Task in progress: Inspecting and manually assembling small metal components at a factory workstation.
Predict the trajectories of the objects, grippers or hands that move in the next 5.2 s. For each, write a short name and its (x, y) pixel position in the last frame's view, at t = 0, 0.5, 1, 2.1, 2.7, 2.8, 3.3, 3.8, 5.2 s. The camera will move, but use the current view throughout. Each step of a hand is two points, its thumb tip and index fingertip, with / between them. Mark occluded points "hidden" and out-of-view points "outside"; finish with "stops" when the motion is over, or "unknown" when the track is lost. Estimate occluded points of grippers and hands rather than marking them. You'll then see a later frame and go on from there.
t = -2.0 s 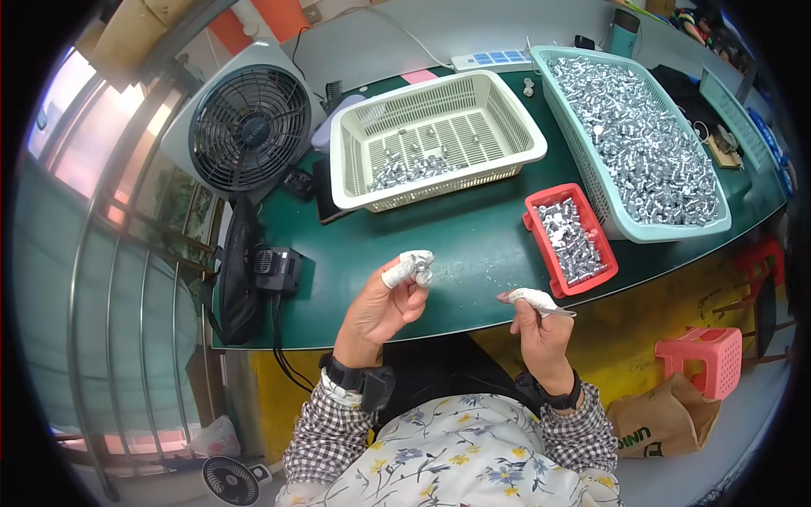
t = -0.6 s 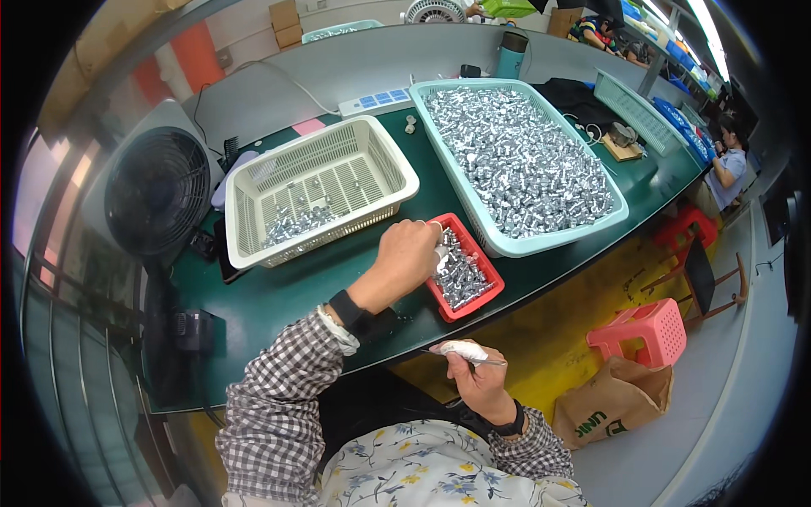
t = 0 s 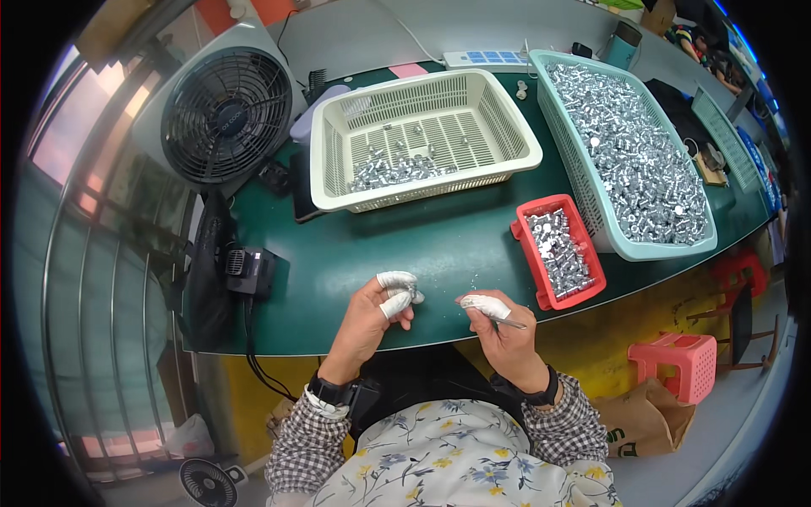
thin metal hand tool: (493, 317) (438, 300) (426, 297) hidden (465, 322) (465, 319) (455, 324) (453, 325) (476, 296)
small silver metal part: (413, 292) (394, 280) (390, 278) (420, 287) (408, 279) (410, 282) (416, 294) (421, 301) hidden
left hand: (407, 297)/(412, 282) (389, 286)/(397, 271) (388, 287)/(395, 272) (415, 294)/(420, 282) (396, 276)/(415, 268) (397, 277)/(415, 270) (401, 284)/(419, 281) (411, 295)/(423, 293) unknown
right hand: (471, 308)/(466, 300) (414, 289)/(410, 281) (402, 289)/(403, 282) (423, 293)/(427, 289) (440, 305)/(436, 296) (442, 304)/(438, 295) (430, 315)/(432, 302) (432, 310)/(430, 301) (472, 298)/(465, 294)

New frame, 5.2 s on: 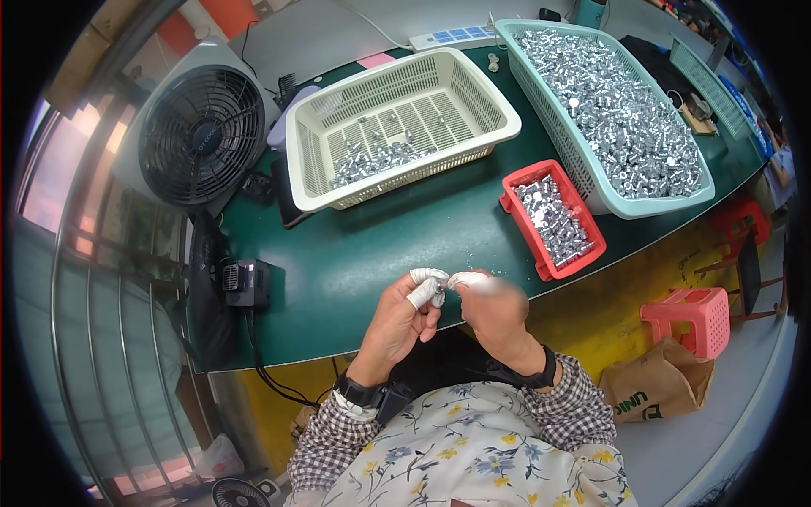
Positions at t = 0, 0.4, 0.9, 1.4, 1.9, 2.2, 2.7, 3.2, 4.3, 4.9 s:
thin metal hand tool: (466, 283) (524, 284) (537, 289) (535, 299) (503, 326) (482, 331) (519, 304) (531, 310) (592, 321) (624, 323)
small silver metal part: hidden (394, 257) (402, 260) (420, 284) (436, 296) (442, 305) (402, 280) (418, 287) hidden hidden
right hand: (462, 285)/(455, 282) (498, 280)/(485, 281) (513, 284)/(499, 284) (506, 299)/(500, 298) (469, 320)/(470, 309) (459, 317)/(460, 309) (496, 299)/(485, 295) (501, 311)/(496, 308) (574, 317)/(563, 315) (607, 325)/(606, 322)

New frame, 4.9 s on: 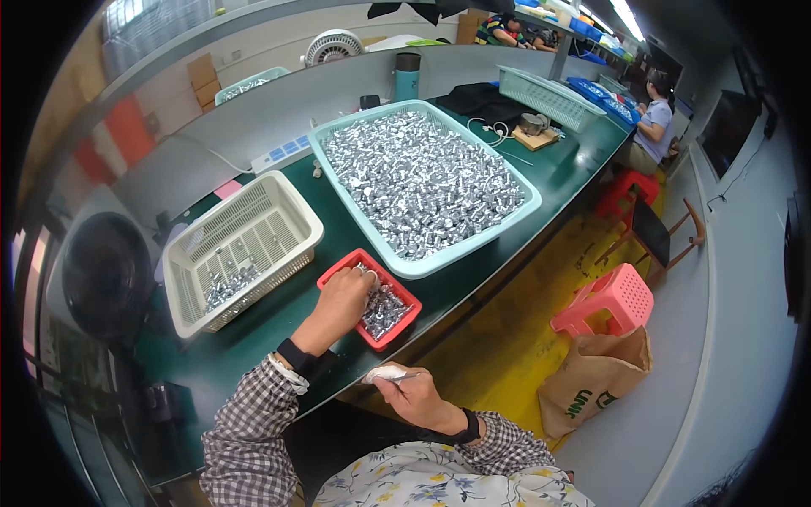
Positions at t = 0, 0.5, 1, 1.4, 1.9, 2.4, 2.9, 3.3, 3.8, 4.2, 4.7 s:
thin metal hand tool: (394, 378) (393, 381) (323, 379) (270, 388) (243, 387) (253, 378) (291, 363) (297, 371) (298, 380) (306, 375) (312, 371)
small silver metal part: hidden (335, 297) (259, 372) (242, 377) (226, 378) (240, 371) hidden hidden hidden hidden hidden
left hand: (366, 296)/(370, 289) (334, 309)/(333, 293) (259, 377)/(261, 367) (239, 382)/(242, 368) (222, 384)/(228, 371) (235, 377)/(239, 364) (274, 366)/(279, 354) (288, 373)/(292, 363) (279, 370)/(281, 356) (288, 370)/(292, 358) (298, 370)/(303, 360)
right hand: (373, 385)/(375, 381) (373, 388)/(375, 384) (306, 384)/(305, 380) (254, 386)/(250, 381) (230, 384)/(227, 380) (244, 378)/(238, 372) (281, 371)/(280, 364) (289, 375)/(292, 369) (294, 381)/(294, 376) (300, 381)/(296, 369) (304, 377)/(303, 364)

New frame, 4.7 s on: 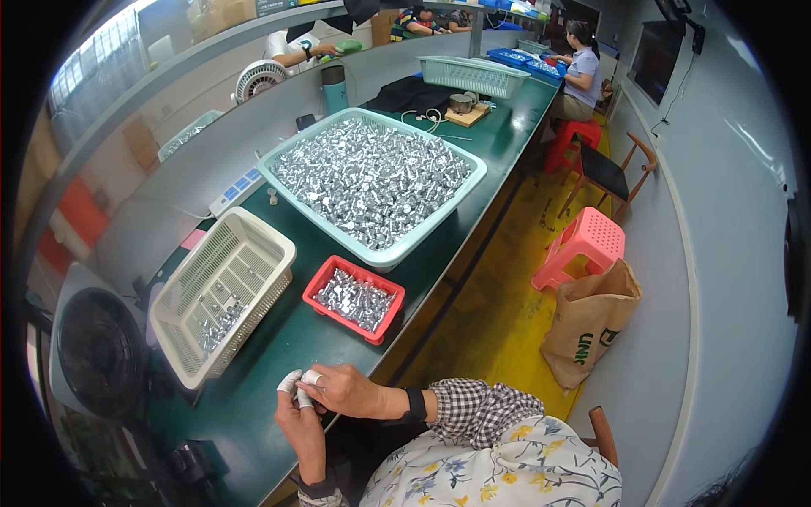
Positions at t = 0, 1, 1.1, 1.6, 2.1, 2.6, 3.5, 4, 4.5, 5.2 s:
thin metal hand tool: (313, 384) (318, 374) (319, 373) (318, 373) (322, 373) (305, 384) (297, 412) (295, 419) (297, 397) (312, 374)
small silver metal part: hidden hidden hidden hidden hidden hidden (269, 409) (275, 413) (280, 407) (262, 390)
left hand: (300, 387)/(302, 377) (304, 376)/(306, 366) (306, 376)/(309, 367) (306, 374)/(308, 363) (312, 376)/(312, 366) (290, 391)/(289, 380) (257, 412)/(266, 401) (263, 412)/(273, 405) (270, 406)/(280, 404) (261, 391)/(265, 386)
right hand: (307, 392)/(303, 381) (318, 380)/(313, 371) (318, 380)/(314, 371) (319, 376)/(319, 371) (322, 378)/(320, 373) (297, 389)/(295, 385) (280, 417)/(275, 409) (279, 416)/(273, 411) (285, 413)/(280, 405) (296, 386)/(294, 385)

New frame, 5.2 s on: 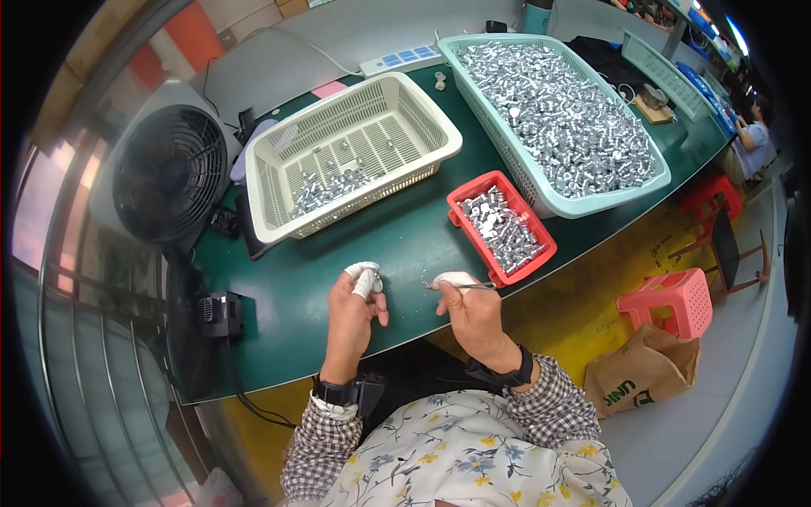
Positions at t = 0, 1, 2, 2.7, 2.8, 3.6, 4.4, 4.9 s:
thin metal hand tool: (463, 286) (447, 322) (435, 306) (472, 323) (471, 325) (522, 337) (553, 341) (461, 350)
small silver metal part: (376, 275) (361, 297) (368, 301) (361, 295) (367, 296) hidden hidden hidden
small silver metal part: hidden hidden hidden hidden hidden hidden (533, 222) (367, 318)
left hand: (376, 276)/(382, 272) (353, 299)/(355, 296) (362, 301)/(373, 299) (360, 300)/(351, 296) (359, 302)/(350, 297) (428, 190)/(425, 177) (532, 235)/(538, 221) (362, 325)/(365, 310)
right hand: (434, 292)/(430, 288) (422, 315)/(418, 309) (408, 315)/(407, 310) (448, 323)/(445, 318) (449, 324)/(445, 319) (500, 339)/(504, 335) (532, 342)/(534, 339) (432, 347)/(431, 342)

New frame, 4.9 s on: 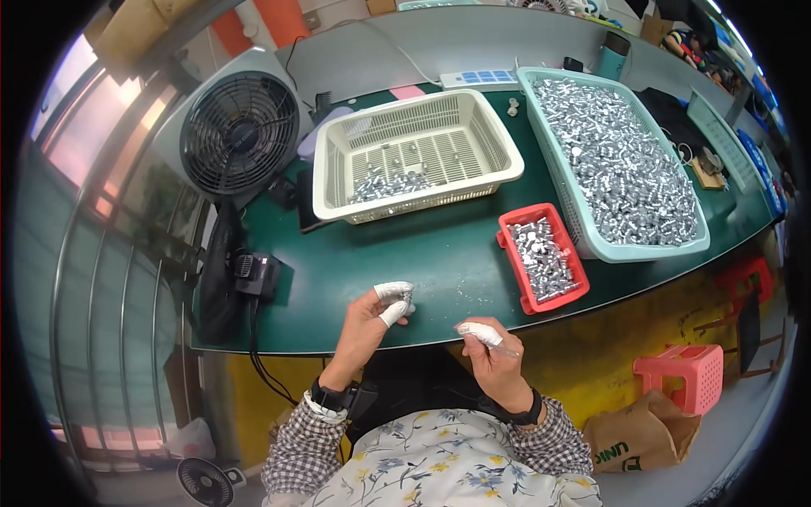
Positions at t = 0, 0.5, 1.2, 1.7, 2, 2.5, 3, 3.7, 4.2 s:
thin metal hand tool: (489, 345) (414, 327) (399, 320) (396, 320) (394, 322) (409, 322) (411, 316) (421, 319) (413, 318)
small silver metal part: (408, 299) (379, 292) (375, 294) (376, 297) (376, 297) (378, 294) (388, 294) (378, 284) (381, 288)
left hand: (402, 304)/(408, 292) (375, 298)/(381, 283) (375, 305)/(375, 288) (375, 306)/(376, 292) (374, 305)/(371, 291) (377, 302)/(375, 287) (388, 304)/(385, 289) (367, 281)/(384, 277) (369, 283)/(385, 281)
right hand: (463, 336)/(463, 331) (398, 317)/(395, 307) (379, 311)/(382, 305) (381, 307)/(381, 303) (380, 308)/(381, 303) (387, 306)/(390, 303) (393, 305)/(398, 304) (401, 304)/(398, 295) (394, 303)/(393, 296)

